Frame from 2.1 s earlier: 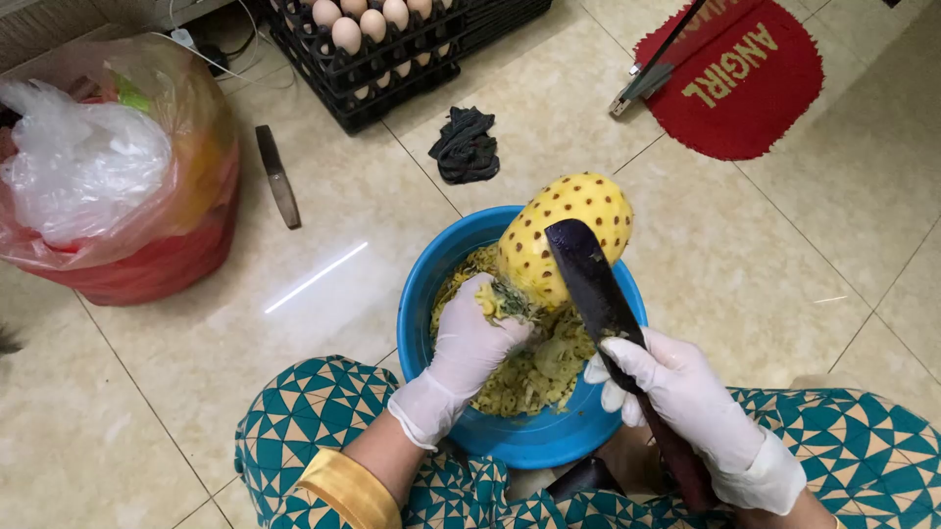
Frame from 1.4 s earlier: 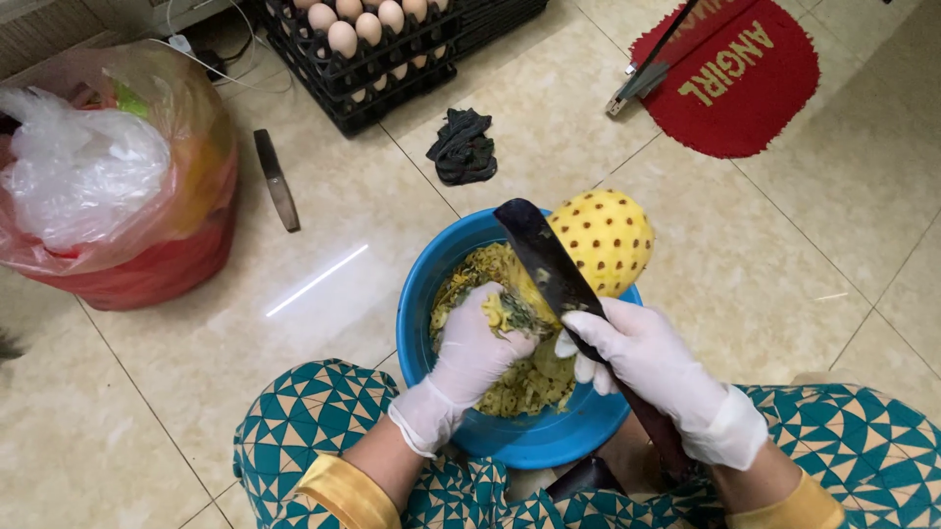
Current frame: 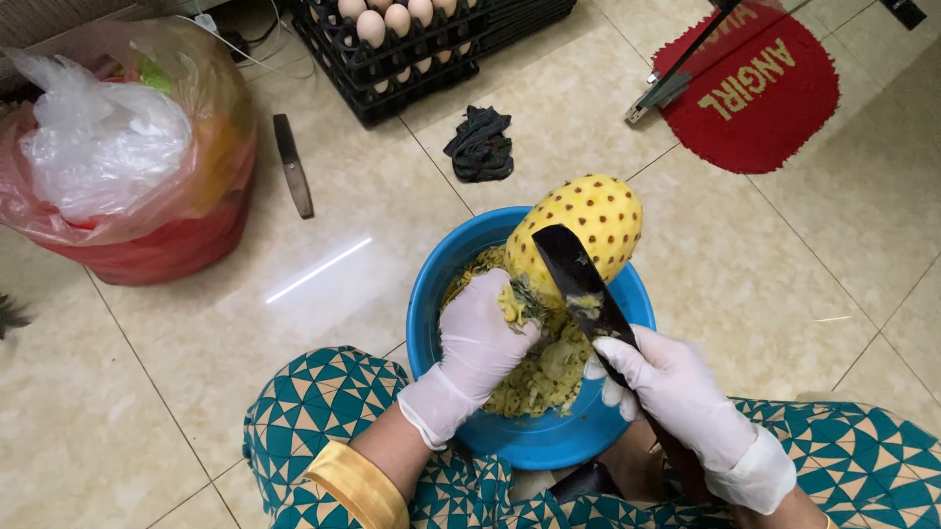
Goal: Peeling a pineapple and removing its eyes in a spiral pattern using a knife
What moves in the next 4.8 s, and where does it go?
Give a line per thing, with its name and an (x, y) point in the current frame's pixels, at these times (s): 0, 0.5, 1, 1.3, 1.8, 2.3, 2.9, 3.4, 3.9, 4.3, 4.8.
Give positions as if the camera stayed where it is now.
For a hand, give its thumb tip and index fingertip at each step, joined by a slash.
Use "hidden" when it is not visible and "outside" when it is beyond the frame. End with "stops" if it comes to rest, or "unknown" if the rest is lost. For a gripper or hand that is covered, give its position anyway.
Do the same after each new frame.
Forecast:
peeled yellow pineapple: (576, 238) (593, 245) (554, 177) (547, 170) (549, 207) (574, 218) (566, 225) (570, 238) (573, 246) (566, 228) (588, 237)
large dark-bladed knife with reddish wooden handle: (615, 341) (617, 334) (625, 400) (584, 360) (657, 358) (633, 355) (638, 340) (604, 326) (573, 323) (650, 350) (652, 363)
left hand: (531, 318)/(515, 303) (542, 323)/(522, 300) (481, 280)/(467, 241) (470, 274)/(452, 209) (514, 296)/(496, 263) (526, 313)/(520, 259) (522, 322)/(523, 294) (523, 329)/(499, 293) (538, 328)/(500, 299) (534, 308)/(538, 301) (531, 326)/(551, 324)
right hand: (601, 341)/(595, 371) (600, 336)/(588, 363) (614, 406)/(605, 448) (577, 366)/(574, 400) (646, 355)/(618, 377) (620, 355)/(606, 388) (620, 345)/(620, 381) (591, 337)/(592, 365) (561, 334)/(584, 344) (640, 348)/(619, 384) (640, 360)/(629, 397)

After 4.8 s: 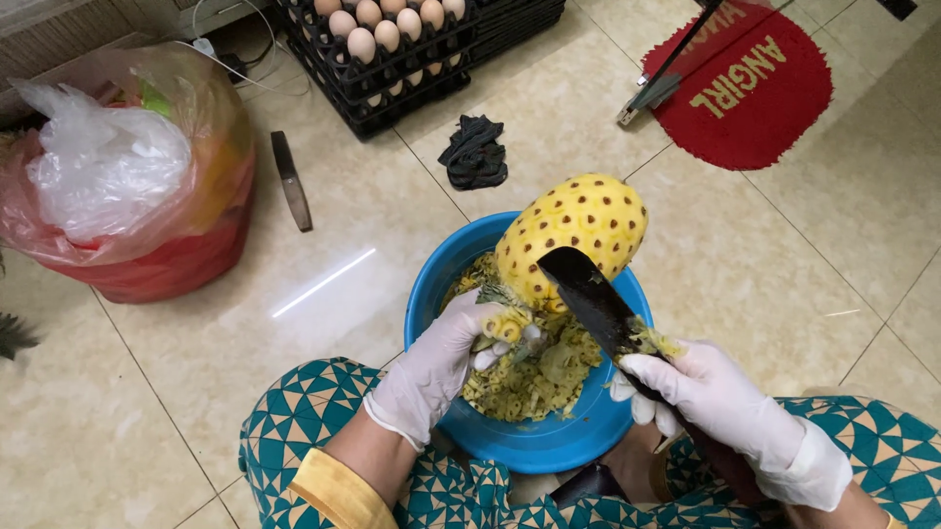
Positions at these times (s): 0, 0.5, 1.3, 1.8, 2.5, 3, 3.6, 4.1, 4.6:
peeled yellow pineapple: (570, 238) (569, 248) (565, 249) (561, 231) (624, 263) (565, 208) (572, 223) (580, 230) (583, 226)
large dark-bladed knife with reddish wooden handle: (641, 360) (616, 340) (569, 341) (654, 324) (642, 311) (705, 312) (645, 346) (642, 347) (640, 335)
left hand: (517, 326)/(538, 324) (526, 336)/(528, 330) (534, 328)/(538, 325) (537, 335)/(538, 322) (585, 362)/(539, 273) (534, 304)/(518, 260) (519, 312)/(510, 280) (527, 312)/(505, 306) (530, 316)/(512, 300)
right hand: (628, 358)/(620, 395) (610, 352)/(613, 389) (567, 352)/(591, 352) (670, 292)/(624, 274) (681, 253)/(620, 272) (682, 287)/(616, 330) (631, 345)/(628, 387) (616, 347)/(625, 386) (615, 339)/(627, 377)

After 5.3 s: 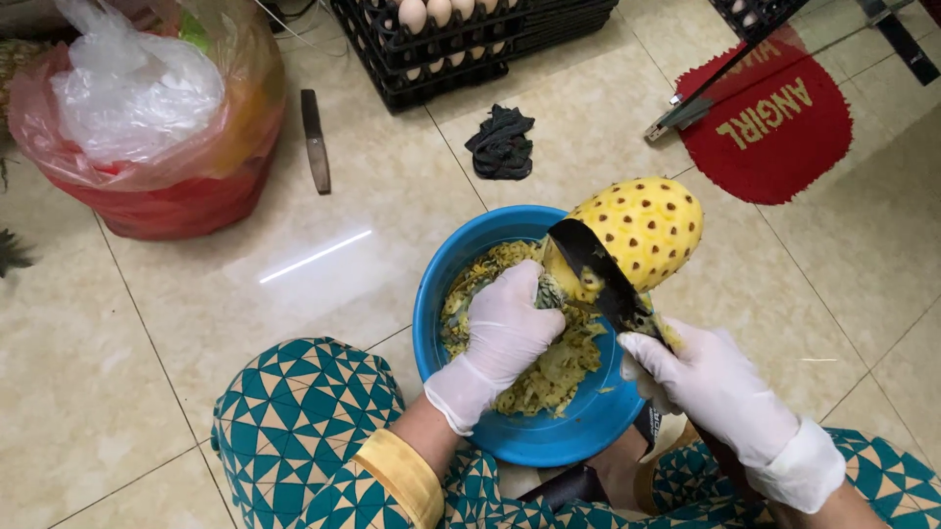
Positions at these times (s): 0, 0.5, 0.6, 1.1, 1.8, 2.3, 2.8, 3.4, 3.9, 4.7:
peeled yellow pineapple: (625, 237) (630, 245) (622, 241) (586, 224) (601, 258) (587, 244) (609, 244) (611, 244) (615, 254) (613, 256)
large dark-bladed knife with reddish wooden handle: (647, 329) (609, 317) (601, 315) (659, 342) (526, 321) (671, 353) (656, 371) (654, 368) (646, 349) (584, 324)
left hand: (553, 316)/(537, 300) (559, 327)/(550, 304) (556, 316)/(543, 298) (536, 292)/(515, 255) (502, 266)/(504, 247) (530, 294)/(521, 259) (549, 315)/(542, 282) (546, 324)/(542, 284) (554, 325)/(546, 294) (561, 328)/(558, 292)
right hand: (624, 334)/(633, 374) (586, 324)/(607, 357) (588, 327)/(616, 347) (637, 332)/(617, 361) (502, 331)/(508, 276) (649, 358)/(623, 375) (642, 364)/(632, 394) (635, 364)/(644, 405) (626, 351)/(647, 386) (580, 340)/(605, 348)

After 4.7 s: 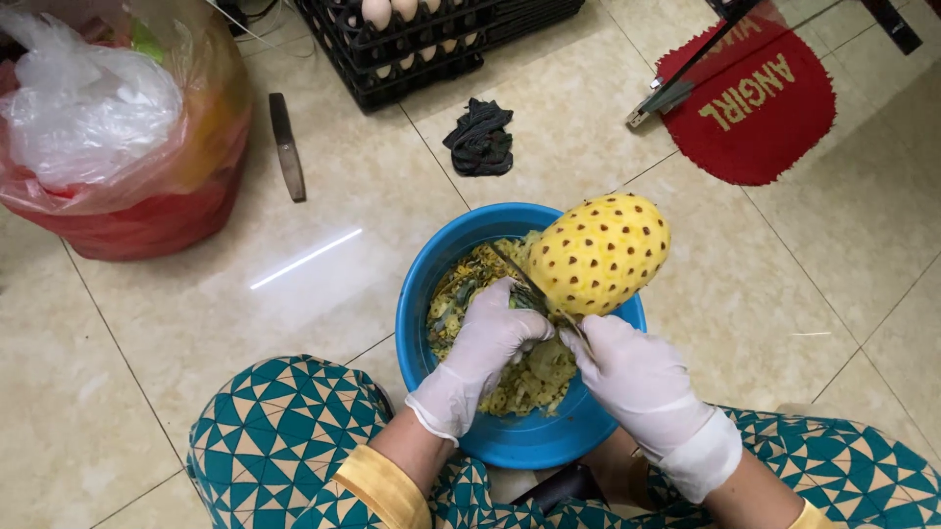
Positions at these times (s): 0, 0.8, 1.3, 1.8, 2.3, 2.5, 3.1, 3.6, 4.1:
peeled yellow pineapple: (595, 253) (613, 246) (600, 233) (597, 235) (608, 252) (580, 226) (565, 215) (560, 222) (542, 222)
large dark-bladed knife with reddish wooden handle: (570, 323) (636, 354) (648, 372) (638, 363) (607, 348) (645, 356) (667, 387) (705, 350) (643, 376)
left hand: (546, 331)/(542, 292) (550, 333)/(554, 292) (553, 324)/(550, 295) (556, 326)/(554, 306) (568, 335)/(563, 305) (549, 318)/(536, 287) (546, 300)/(540, 282) (530, 303)/(564, 316) (526, 292)/(553, 305)
right hand: (568, 339)/(593, 347) (610, 351)/(622, 389) (631, 374)/(640, 418) (620, 362)/(631, 398) (596, 352)/(622, 386) (625, 363)/(633, 397) (646, 383)/(647, 425) (688, 330)/(667, 353) (643, 392)/(614, 347)

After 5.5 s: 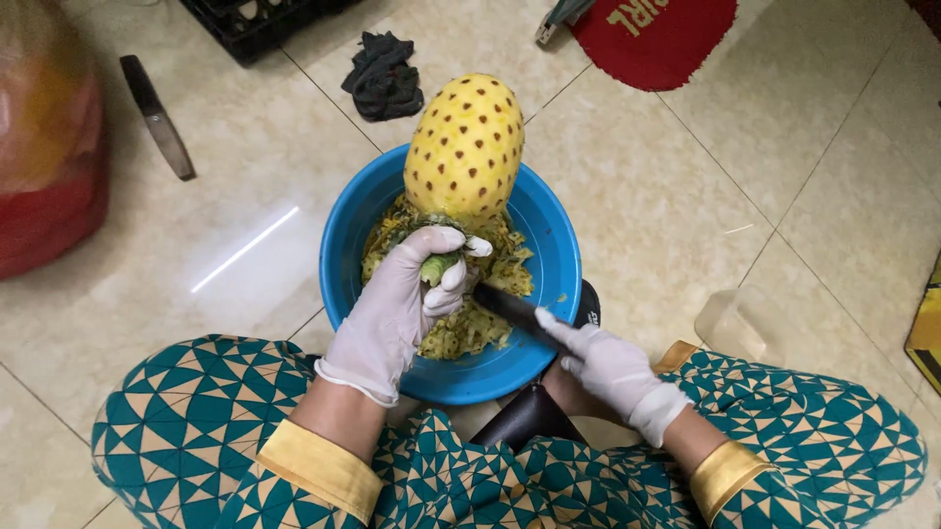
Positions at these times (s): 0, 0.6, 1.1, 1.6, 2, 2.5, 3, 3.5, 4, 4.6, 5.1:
peeled yellow pineapple: (465, 153) (461, 161) (562, 238) (616, 228) (606, 223) (609, 215) (622, 113) (436, 95) (399, 110) (378, 92) (369, 73)
large dark-bladed knife with reddish wooden handle: (556, 335) (578, 283) (561, 231) (619, 232) (612, 226) (617, 212) (699, 58) (569, 229) (496, 269) (480, 259) (435, 215)
left hand: (461, 241)/(482, 247) (459, 276)/(470, 269) (513, 332)/(482, 282) (430, 330)/(421, 307) (497, 226)/(446, 152) (592, 310)/(551, 149) (590, 269)/(521, 75) (446, 220)/(438, 157) (413, 214)/(409, 187) (405, 211)/(389, 178) (410, 211)/(375, 148)
right hand: (565, 365)/(541, 317) (564, 282)/(532, 288) (607, 221)/(555, 223) (671, 244)/(613, 243) (671, 278)/(615, 277) (703, 168)/(625, 182) (760, 79)/(647, 123) (574, 257)/(527, 259) (488, 293)/(491, 275) (471, 282)/(483, 276) (437, 250)/(446, 259)

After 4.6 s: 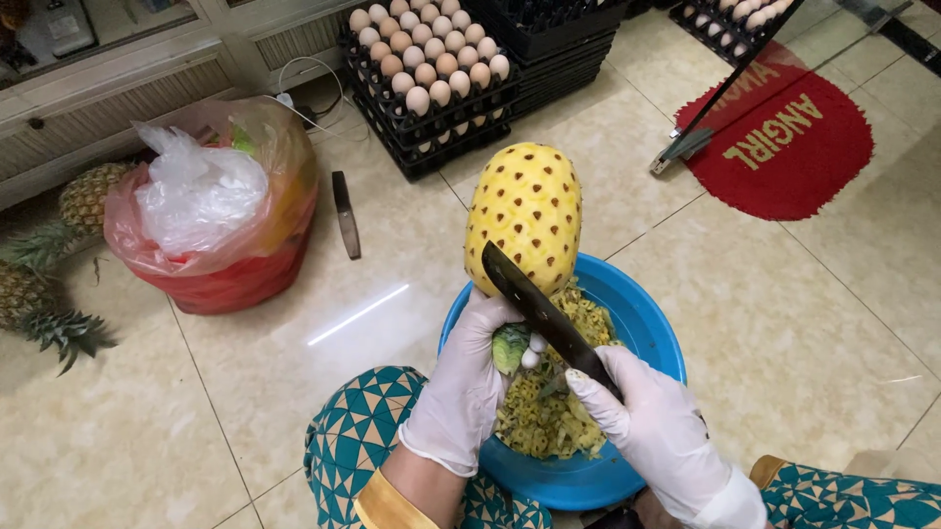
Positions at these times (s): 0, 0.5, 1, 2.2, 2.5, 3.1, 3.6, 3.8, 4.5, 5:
peeled yellow pineapple: (523, 223) (521, 213) (540, 222) (553, 234) (552, 234) (538, 228) (538, 232) (538, 233) (555, 234) (555, 240)
large dark-bladed knife with reddish wooden handle: (585, 359) (552, 316) (591, 338) (587, 333) (582, 325) (584, 368) (584, 359) (585, 356) (572, 325) (615, 393)
left hand: (531, 310)/(520, 283) (537, 312)/(515, 261) (535, 319)/(534, 279) (547, 333)/(543, 280) (549, 333)/(547, 301) (550, 328)/(518, 253) (554, 319)/(508, 238) (554, 311)/(504, 229) (565, 317)/(497, 225) (552, 328)/(494, 231)
right hand: (575, 377)/(586, 374) (552, 344)/(556, 354) (601, 360)/(551, 400) (598, 345)/(553, 398) (590, 335)/(553, 391) (579, 393)/(584, 391) (581, 385)/(591, 380) (584, 383)/(593, 387) (571, 358)/(571, 378) (600, 389)/(576, 397)

